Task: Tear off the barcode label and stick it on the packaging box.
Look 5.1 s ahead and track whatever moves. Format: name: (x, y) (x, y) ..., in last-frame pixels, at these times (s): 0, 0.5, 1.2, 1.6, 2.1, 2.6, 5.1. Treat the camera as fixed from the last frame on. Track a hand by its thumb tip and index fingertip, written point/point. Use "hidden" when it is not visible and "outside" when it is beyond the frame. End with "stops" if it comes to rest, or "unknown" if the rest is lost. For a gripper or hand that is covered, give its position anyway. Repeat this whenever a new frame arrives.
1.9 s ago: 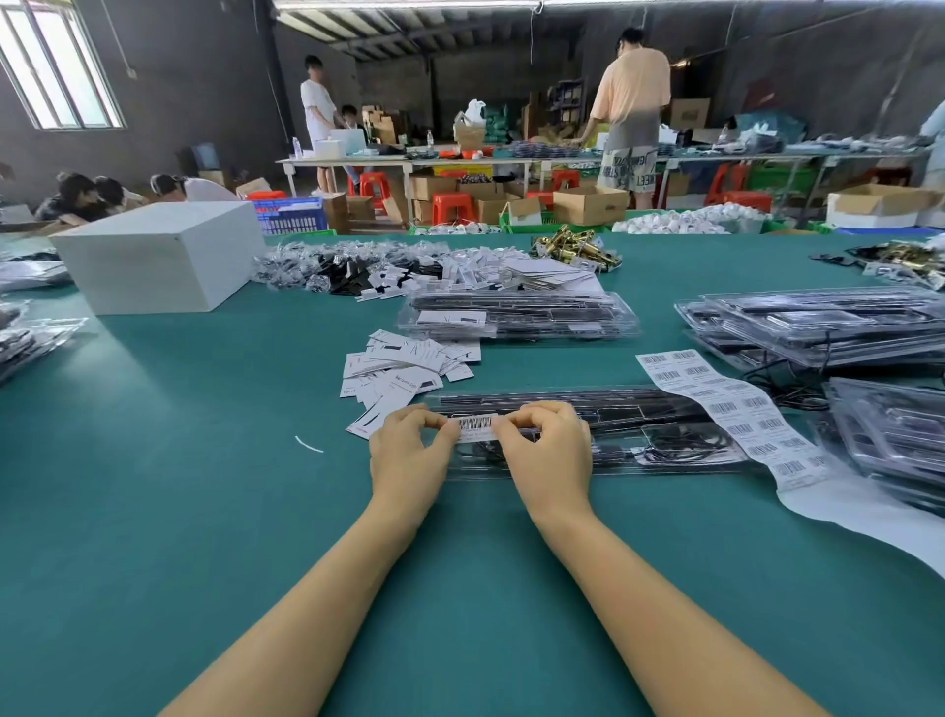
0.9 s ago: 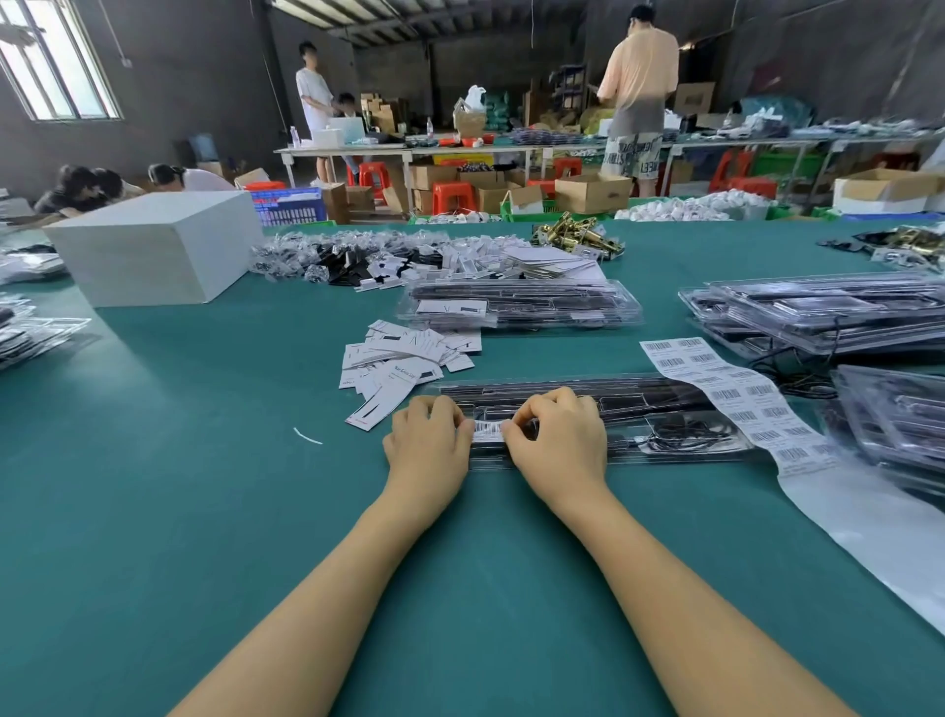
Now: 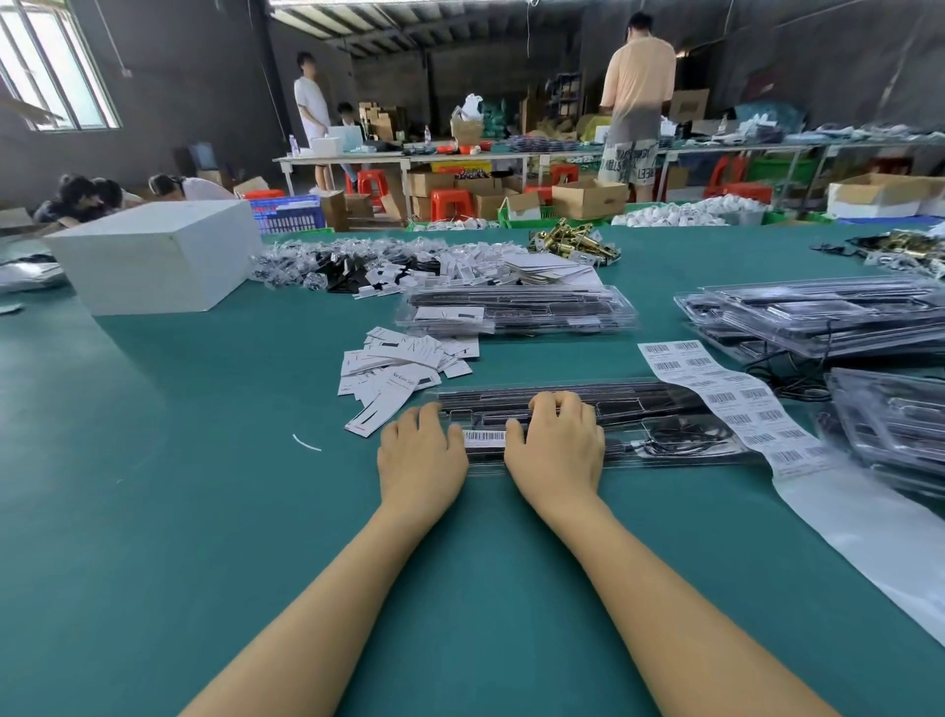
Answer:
white barcode label: (481, 439) (486, 436) (486, 436) (486, 436) (526, 352) hidden hidden
clear plastic packaging box with white card: (585, 426) (585, 426) (551, 428) (553, 428) (569, 364) (882, 163) (524, 290)
left hand: (448, 418)/(431, 397) (450, 418)/(430, 392) (413, 414)/(413, 392) (382, 404)/(393, 404) (375, 347)/(417, 335) (467, 394)/(499, 392) (457, 346)/(470, 344)
right hand: (517, 413)/(535, 404) (540, 418)/(529, 405) (601, 473)/(620, 406) (603, 463)/(619, 411) (649, 423)/(655, 386) (756, 330)/(733, 327) (687, 405)/(678, 407)

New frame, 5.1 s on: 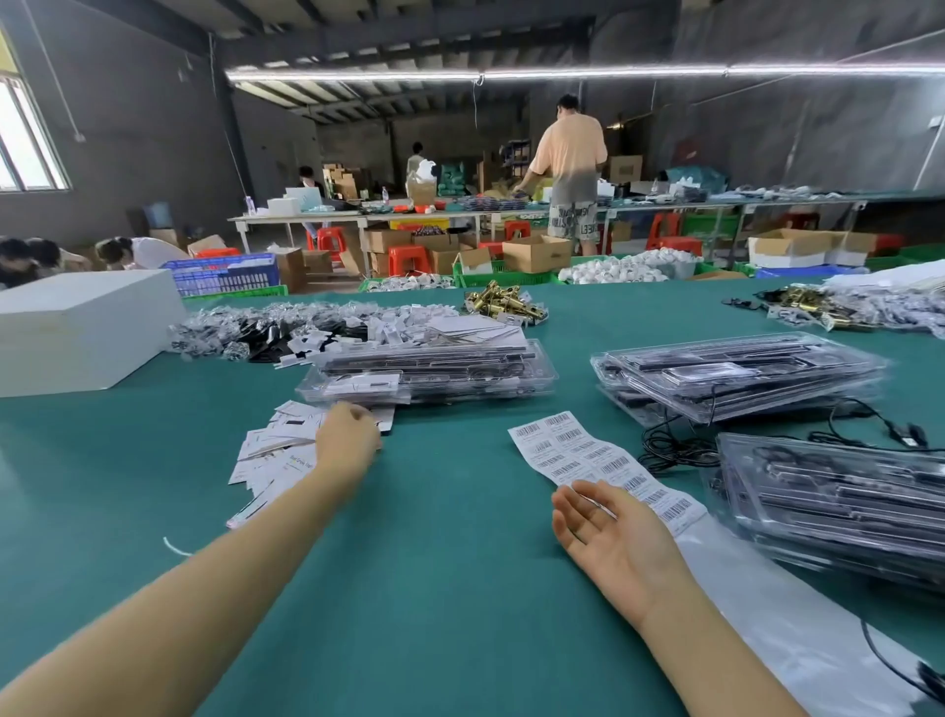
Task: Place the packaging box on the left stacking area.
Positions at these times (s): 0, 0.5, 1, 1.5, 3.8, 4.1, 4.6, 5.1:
clear plastic packaging box with black rods: (845, 488) (845, 488) outside (866, 542) (533, 587) (548, 591) (560, 588) (565, 581)
black USB cable: hidden hidden hidden hidden (642, 445) (673, 453) (679, 467) (678, 450)
left hand: (361, 424)/(374, 421) (479, 529)/(473, 502) (465, 525)/(463, 512) (456, 515)/(461, 516) (353, 507)/(366, 512) (370, 507)/(380, 516) (387, 516)/(392, 518) (392, 500)/(417, 498)
right hand: (578, 482)/(569, 485) (570, 476)/(565, 480) (725, 544)/(770, 466) (614, 556)/(610, 515) (667, 446)/(660, 445) (700, 438)/(691, 430) (759, 430)/(747, 435) (703, 414)/(702, 435)

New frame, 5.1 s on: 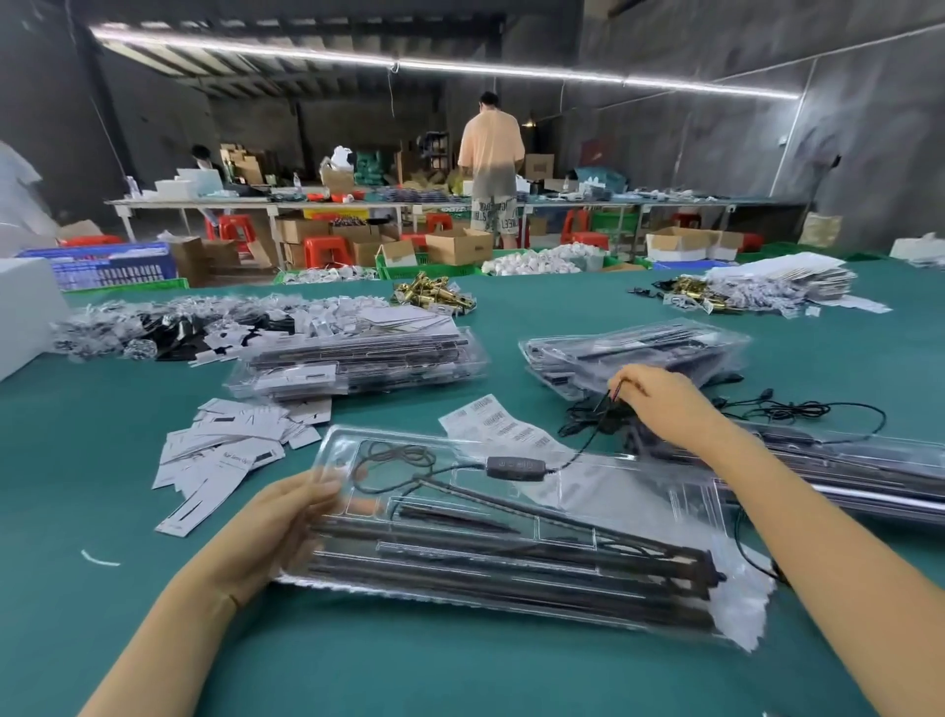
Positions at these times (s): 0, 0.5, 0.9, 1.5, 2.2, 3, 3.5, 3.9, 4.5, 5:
clear plastic packaging box with black rods: (509, 532) (507, 528) (520, 517) (425, 478) (420, 410) (377, 334) (460, 339) (467, 364) (357, 339) (475, 247)
black USB cable: (596, 417) (601, 416) (608, 415) (494, 385) (509, 466) (304, 320) (280, 408) (348, 476) (241, 450) (430, 410)
left hand: (342, 483)/(367, 480) (349, 486)/(363, 501) (350, 483)/(366, 479) (235, 468)/(256, 472) (220, 476)/(224, 477) (439, 383)/(416, 379) (320, 350)/(368, 384) (319, 355)/(319, 370) (305, 349)/(306, 349) (478, 444)/(473, 478)
right hand: (615, 384)/(615, 402) (626, 381)/(650, 395) (694, 347)/(729, 384) (466, 387)/(489, 326) (612, 325)/(596, 340) (450, 374)/(457, 356) (596, 316)/(564, 314) unknown

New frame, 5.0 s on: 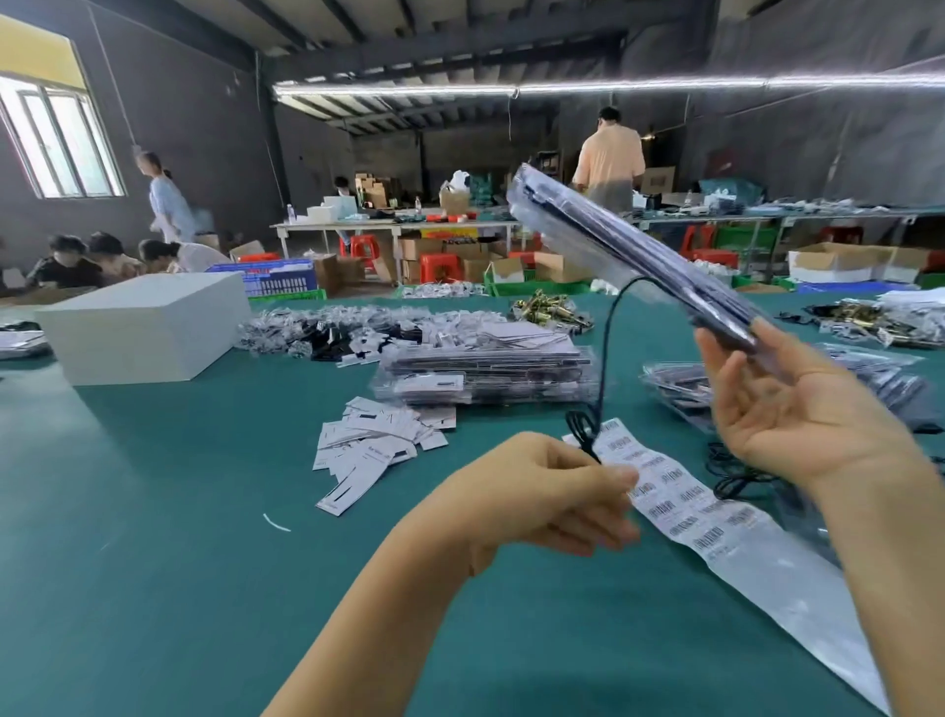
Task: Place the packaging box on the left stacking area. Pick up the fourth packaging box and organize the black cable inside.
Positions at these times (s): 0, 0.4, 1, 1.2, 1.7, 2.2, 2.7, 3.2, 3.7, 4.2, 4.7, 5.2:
clear plastic packaging box with black rods: (650, 269) (667, 278) (725, 336) (680, 396) (565, 473) (576, 471) stops
black USB cable: (585, 429) (592, 458) (441, 383) (400, 458) (395, 521) (502, 495) (554, 522) (541, 505) (551, 521) (544, 513) (548, 517) (589, 502)
left hand: (636, 469)/(628, 504) (631, 544)/(604, 457) (421, 400)/(418, 430) (389, 431)/(379, 454) (399, 457)/(376, 478) (476, 450)/(479, 458) (545, 470)/(547, 480) (521, 483)/(528, 506) (560, 517)/(547, 505) (540, 488)/(531, 507) (527, 486)/(517, 514) (539, 502)/(566, 521)
right hand: (743, 318)/(715, 328) (765, 310)/(749, 331) (724, 337)/(723, 353) (652, 402)/(651, 411) (567, 480)/(566, 492) (597, 453)/(591, 457) (541, 540)/(539, 501) (573, 524)/(559, 507) (562, 538)/(553, 527) (556, 519)/(566, 501) (564, 538)/(578, 544) (587, 507)/(583, 515)

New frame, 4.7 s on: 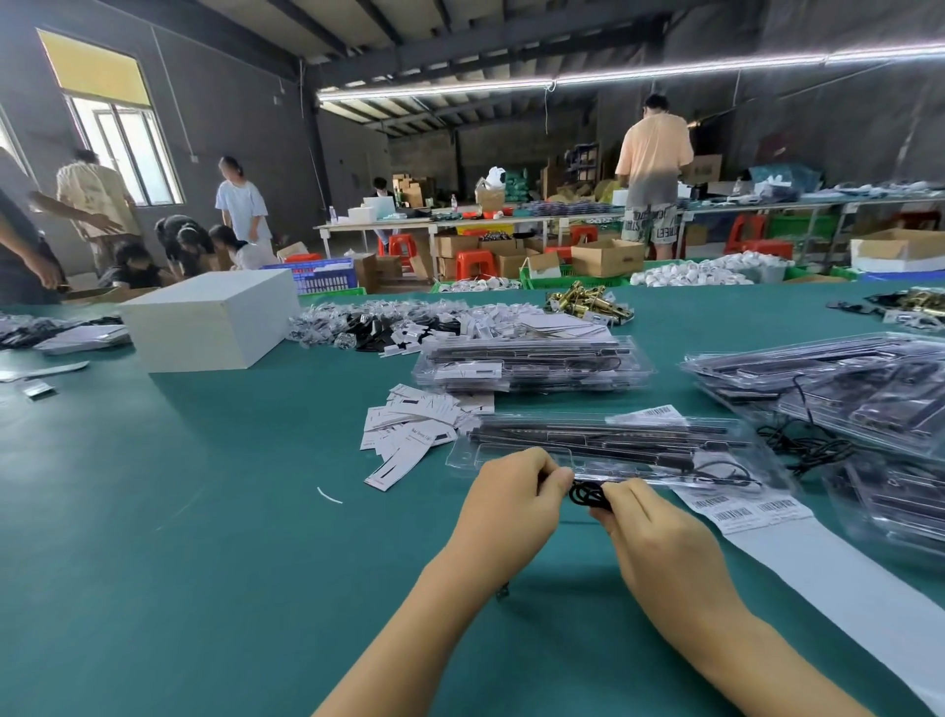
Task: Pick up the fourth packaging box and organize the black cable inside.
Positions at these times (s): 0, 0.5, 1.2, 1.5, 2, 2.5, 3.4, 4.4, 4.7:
black USB cable: (588, 494) (628, 480) (623, 503) (619, 508) (603, 502) (574, 489) (561, 485) (550, 495) (557, 495)
left hand: (567, 463)/(556, 490) (578, 478)/(605, 496) (620, 492)/(621, 482) (619, 497)/(614, 498) (613, 497)/(613, 461) (580, 489)/(590, 485) (571, 471)/(579, 470) (550, 469)/(560, 473) (557, 474)/(573, 470)
right hand: (603, 516)/(617, 521) (626, 487)/(622, 494) (609, 485)/(595, 479) (605, 489)/(588, 490) (604, 499)/(580, 501) (580, 518)/(562, 490) (594, 501)/(593, 487) (595, 505)/(606, 483) (584, 520)/(587, 495)

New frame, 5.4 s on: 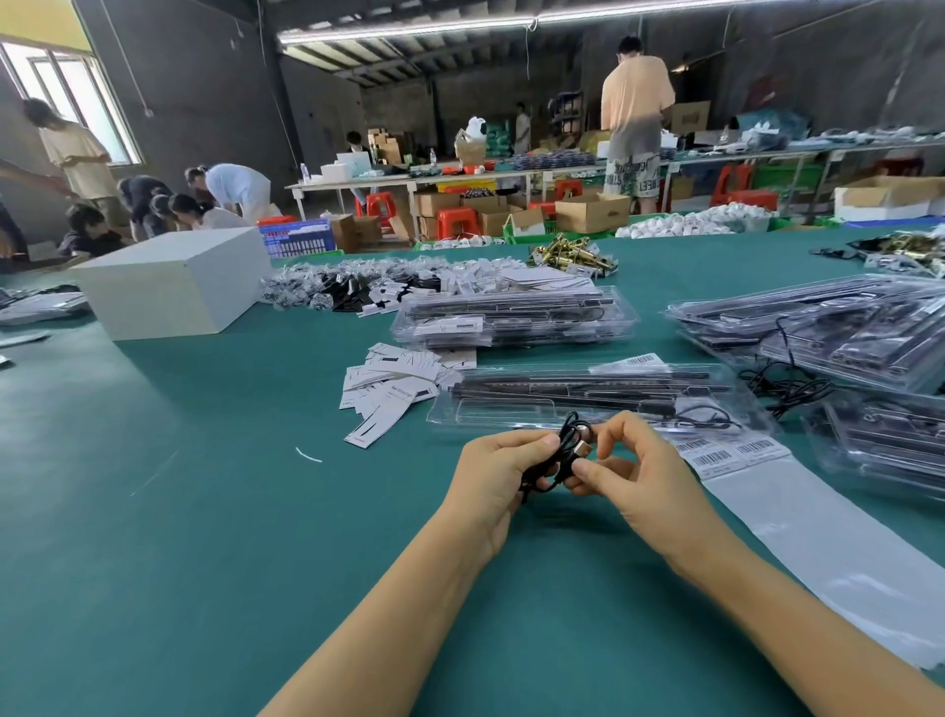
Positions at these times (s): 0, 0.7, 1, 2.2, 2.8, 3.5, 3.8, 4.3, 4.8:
black USB cable: (558, 454) (582, 453) (590, 455) (455, 391) (475, 419) (482, 450) (485, 446) (490, 457) (493, 457)
left hand: (558, 444)/(570, 444) (585, 459)/(580, 458) (584, 469)/(577, 432) (459, 388)/(471, 381) (478, 415)/(487, 422) (486, 442)/(487, 451) (488, 441)/(494, 455) (490, 456)/(489, 462) (493, 458)/(499, 471)
right hand: (572, 463)/(597, 457) (587, 452)/(594, 438) (586, 455)/(594, 439) (489, 441)/(477, 435) (495, 465)/(484, 459) (503, 455)/(506, 456) (505, 451)/(509, 451) (500, 456)/(488, 406) (523, 484)/(514, 475)

